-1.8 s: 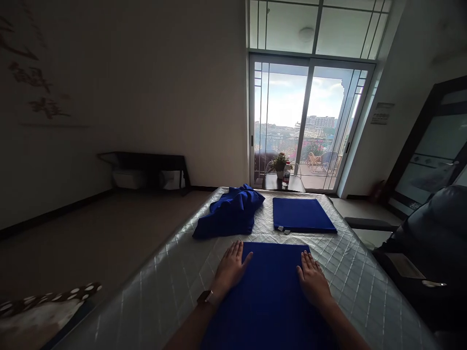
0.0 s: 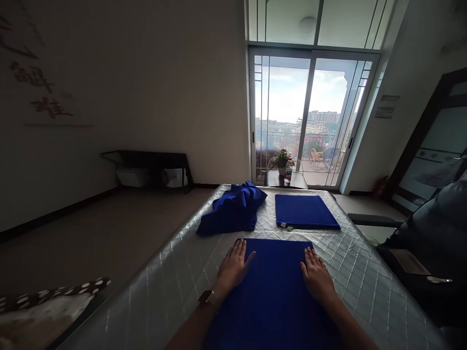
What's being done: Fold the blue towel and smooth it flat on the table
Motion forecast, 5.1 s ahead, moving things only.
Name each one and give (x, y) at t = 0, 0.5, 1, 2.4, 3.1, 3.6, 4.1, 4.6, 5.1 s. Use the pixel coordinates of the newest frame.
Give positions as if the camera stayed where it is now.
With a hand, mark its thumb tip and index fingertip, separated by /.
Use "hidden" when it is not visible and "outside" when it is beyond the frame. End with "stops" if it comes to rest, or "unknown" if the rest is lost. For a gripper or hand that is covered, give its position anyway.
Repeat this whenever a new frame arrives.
left hand: (252, 254)/(245, 242) (253, 253)/(245, 241) (254, 255)/(246, 243) (254, 250)/(245, 240) (255, 250)/(245, 240) (299, 261)/(291, 247) (279, 264)/(276, 250) (253, 260)/(246, 247) (255, 260)/(246, 246)

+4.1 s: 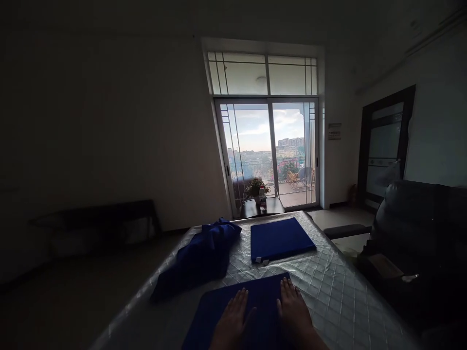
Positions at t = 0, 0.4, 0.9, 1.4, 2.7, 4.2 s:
left hand: (252, 311)/(250, 293) (219, 317)/(213, 301) (221, 316)/(213, 300) (263, 320)/(256, 298) outside/(208, 337) outside
right hand: (280, 301)/(281, 283) (279, 302)/(281, 283) (280, 311)/(282, 292) (282, 315)/(284, 294) (280, 339)/(284, 312) outside/(289, 342)

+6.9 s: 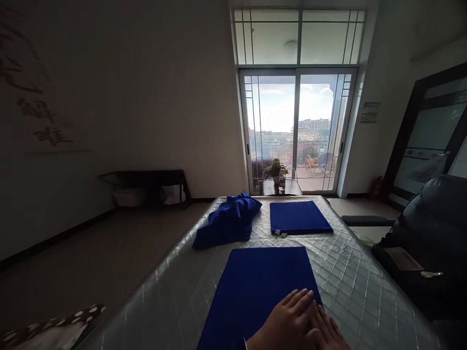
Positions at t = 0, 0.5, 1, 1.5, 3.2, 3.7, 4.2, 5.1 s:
left hand: (318, 339)/(321, 309) (240, 332)/(242, 299) (247, 319)/(251, 290) (297, 263)/(300, 257) unknown

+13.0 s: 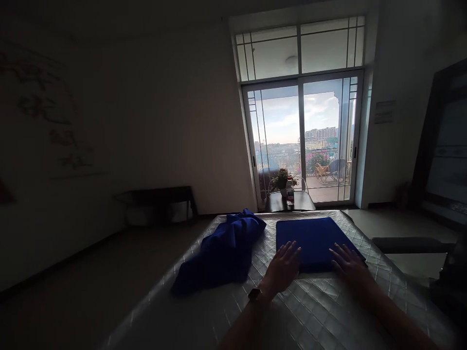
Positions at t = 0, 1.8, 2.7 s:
crumpled blue towel: (217, 256) (219, 275) (231, 343)
left hand: (296, 266)/(301, 253) (190, 232)/(187, 224) (252, 282)/(255, 273)
right hand: (334, 262)/(328, 251) (334, 267)/(330, 255) (238, 289)/(261, 283)

